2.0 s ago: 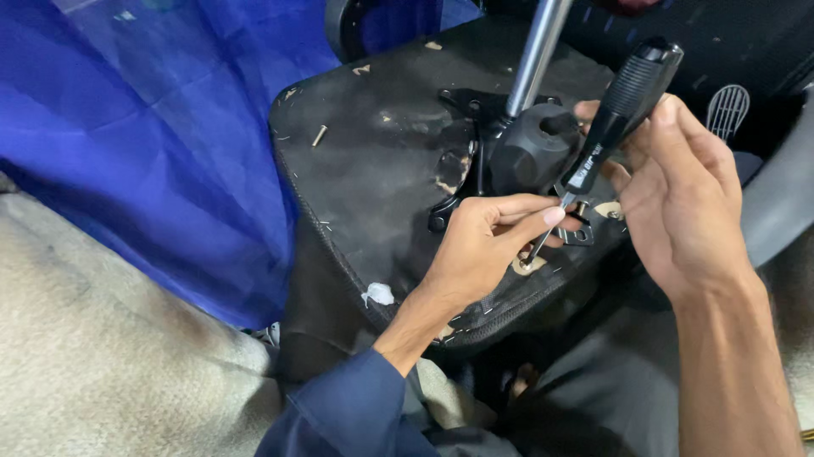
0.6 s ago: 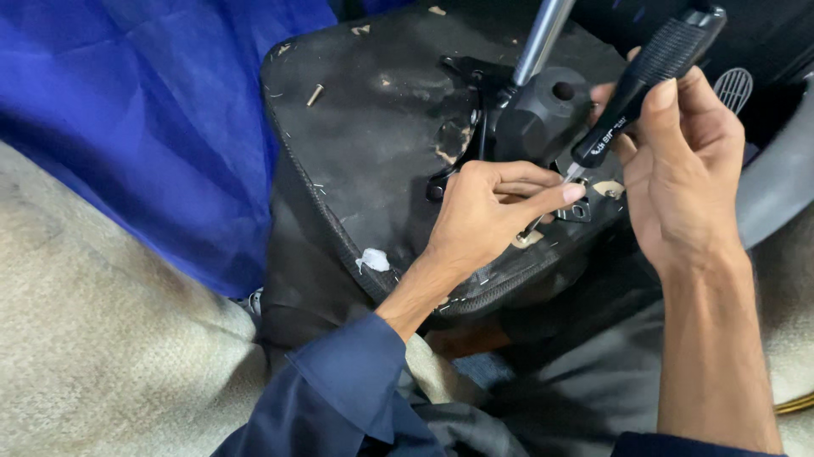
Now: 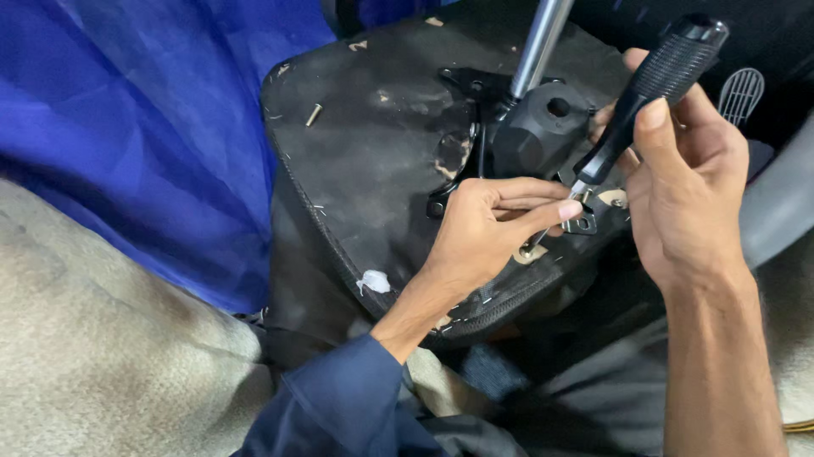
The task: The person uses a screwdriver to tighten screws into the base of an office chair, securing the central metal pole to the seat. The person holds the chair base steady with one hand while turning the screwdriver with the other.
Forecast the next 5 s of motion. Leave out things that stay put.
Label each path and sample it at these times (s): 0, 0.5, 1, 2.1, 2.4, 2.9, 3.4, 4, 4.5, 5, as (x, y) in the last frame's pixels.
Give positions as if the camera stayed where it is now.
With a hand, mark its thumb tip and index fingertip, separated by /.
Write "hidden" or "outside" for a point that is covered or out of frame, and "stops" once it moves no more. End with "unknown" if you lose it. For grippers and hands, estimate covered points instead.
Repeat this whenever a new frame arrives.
black-handled screwdriver: (616, 137) (627, 134) (611, 130) (615, 131) (612, 131) (614, 132) (620, 131) stops
right hand: (650, 109)/(631, 75) (698, 66)/(630, 73) (694, 58)/(645, 42) (689, 76)/(657, 49) (667, 86)/(646, 57) (664, 92)/(642, 59) (692, 73)/(640, 56) (667, 81)/(639, 63) (662, 89)/(638, 52) (673, 94)/(660, 52)

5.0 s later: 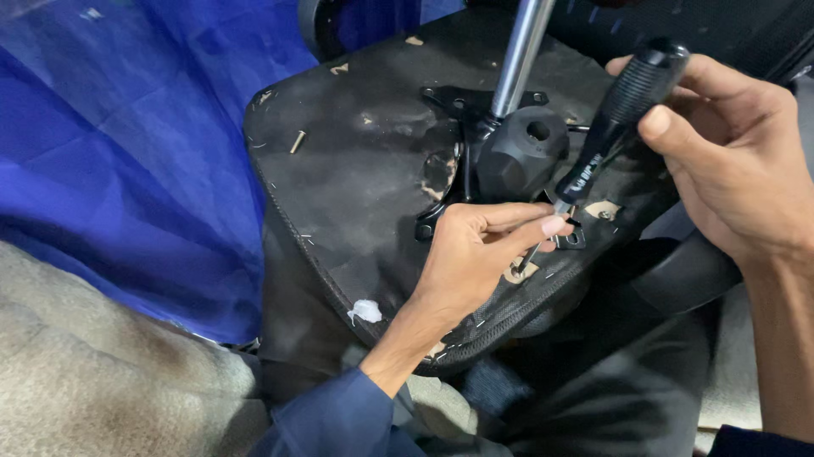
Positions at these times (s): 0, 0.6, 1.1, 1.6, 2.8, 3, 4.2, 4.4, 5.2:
right hand: (640, 115)/(625, 74) (643, 99)/(627, 72) (641, 110)/(628, 69) (632, 123)/(622, 77) (650, 104)/(614, 78) (636, 120)/(622, 72) (639, 126)/(606, 93) (631, 128)/(609, 81) (625, 133)/(597, 100)

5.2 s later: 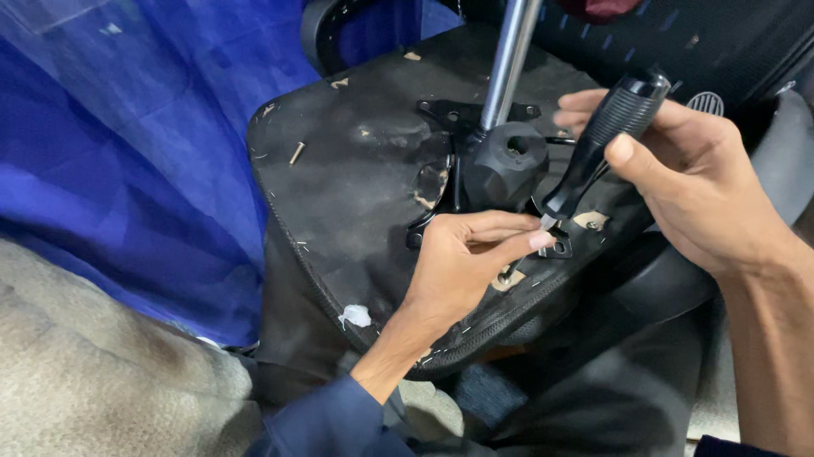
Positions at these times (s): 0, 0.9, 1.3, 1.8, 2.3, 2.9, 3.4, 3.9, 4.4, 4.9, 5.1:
black-handled screwdriver: (581, 170) (585, 152) (606, 140) (606, 140) (613, 136) (642, 117) (644, 129) (637, 135) (637, 121) (644, 115) (644, 115)
black chair base mechanism with metal pole: (492, 159) (492, 159) (497, 159) (498, 154) (487, 139) (486, 130) stops
left hand: (544, 239)/(544, 223) (521, 214)/(500, 221) (546, 205)/(464, 149) (531, 200)/(472, 145) (519, 175)/(460, 118) (562, 327)/(465, 188) (520, 322)/(482, 204) (502, 323)/(496, 231) (527, 301)/(503, 203) (608, 182)/(612, 152) (599, 188)/(605, 169)
right hand: (606, 146)/(581, 115) (614, 120)/(602, 75) (633, 102)/(622, 62) (631, 102)/(617, 71) (641, 94)/(633, 56) (672, 67)/(672, 41) (661, 77)/(660, 57) (656, 85)/(664, 62) (662, 78)/(679, 40) (672, 65)/(686, 35) (673, 66)/(691, 29)

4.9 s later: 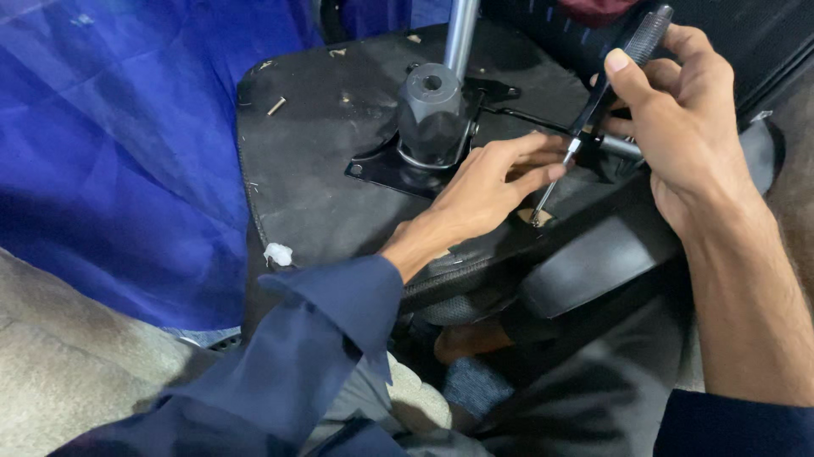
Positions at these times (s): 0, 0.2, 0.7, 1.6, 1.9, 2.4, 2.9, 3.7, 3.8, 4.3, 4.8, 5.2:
black-handled screwdriver: (598, 107) (598, 107) (589, 110) (587, 108) (595, 102) (584, 108) (584, 108) (579, 103) (572, 107) (566, 110) (545, 115) (557, 117)
left hand: (563, 172)/(571, 146) (557, 180)/(564, 164) (556, 189)/(558, 177) (566, 189)/(556, 182) (563, 185)/(557, 181) (563, 183)/(558, 180) (566, 163)/(565, 171) (568, 166)/(571, 163) (567, 170)/(561, 168) (575, 170)/(549, 168) (552, 167)/(547, 141) (470, 134)/(413, 88)
right hand: (621, 56)/(637, 32) (622, 57)/(642, 26) (590, 76)/(612, 34) (581, 76)/(579, 55) (581, 76)/(586, 52) (574, 85)/(575, 62) (583, 82)/(579, 62) (598, 68)/(580, 62) (576, 69)/(567, 66) (559, 79)/(549, 68) (562, 73)/(537, 67) (554, 84)/(537, 74)

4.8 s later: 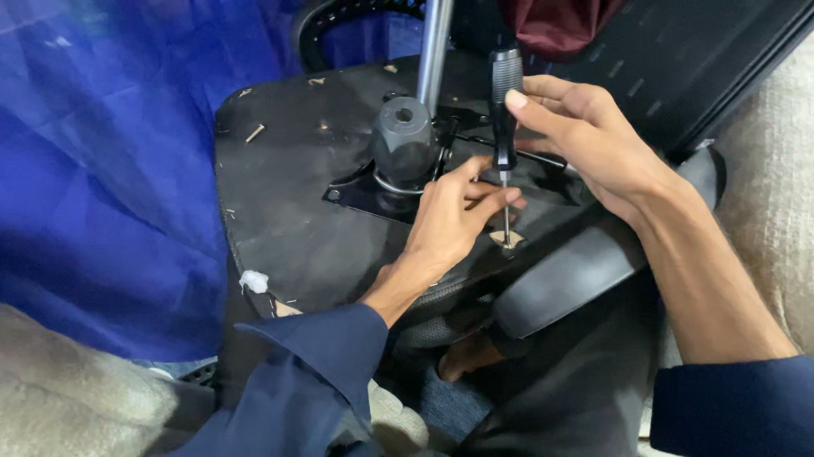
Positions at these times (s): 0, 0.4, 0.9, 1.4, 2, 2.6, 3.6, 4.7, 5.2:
black-handled screwdriver: (505, 140) (516, 142) (519, 137) (519, 138) (519, 138) (523, 140) (522, 141) (507, 140) (509, 140)
black chair base mechanism with metal pole: (408, 137) (408, 137) (424, 128) (438, 132) (427, 122) (434, 130) (439, 143) stops
left hand: (515, 187)/(511, 163) (437, 158)/(382, 116) (448, 174)/(406, 89) (464, 175)/(431, 99) (453, 151)/(414, 82) (459, 165)/(423, 104) (468, 176)/(408, 111) (518, 196)/(508, 200) (520, 200)/(518, 178)
right hand: (517, 103)/(497, 96) (510, 112)/(496, 103) (520, 113)/(515, 86) (520, 108)/(517, 96) (521, 109)/(522, 99) (525, 112)/(523, 100) (509, 112)/(516, 95) (524, 70)/(495, 67) (510, 82)/(511, 55)

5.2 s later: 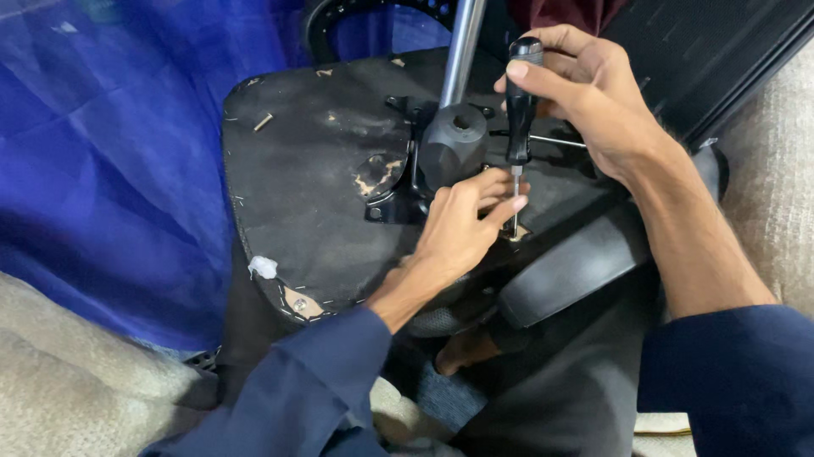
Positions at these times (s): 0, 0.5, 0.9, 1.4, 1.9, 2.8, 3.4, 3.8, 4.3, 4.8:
black-handled screwdriver: (519, 132) (525, 132) (526, 133) (527, 133) (527, 132) (532, 132) (536, 133) stops
left hand: (530, 192)/(527, 170) (473, 208)/(447, 107) (472, 200)/(453, 135) (472, 200)/(425, 127) (486, 189)/(449, 127) (517, 209)/(507, 190) (531, 205)/(524, 196) (530, 191)/(535, 177) (536, 192)/(527, 185) (530, 187)/(534, 181)
right hand: (520, 74)/(519, 47) (526, 68)/(523, 46) (528, 70)/(526, 47) (528, 69)/(526, 50) (529, 69)/(527, 45) (526, 73)/(529, 37) (539, 70)/(541, 41) (524, 83)/(520, 56) (524, 84)/(524, 58) (524, 84)/(527, 63)

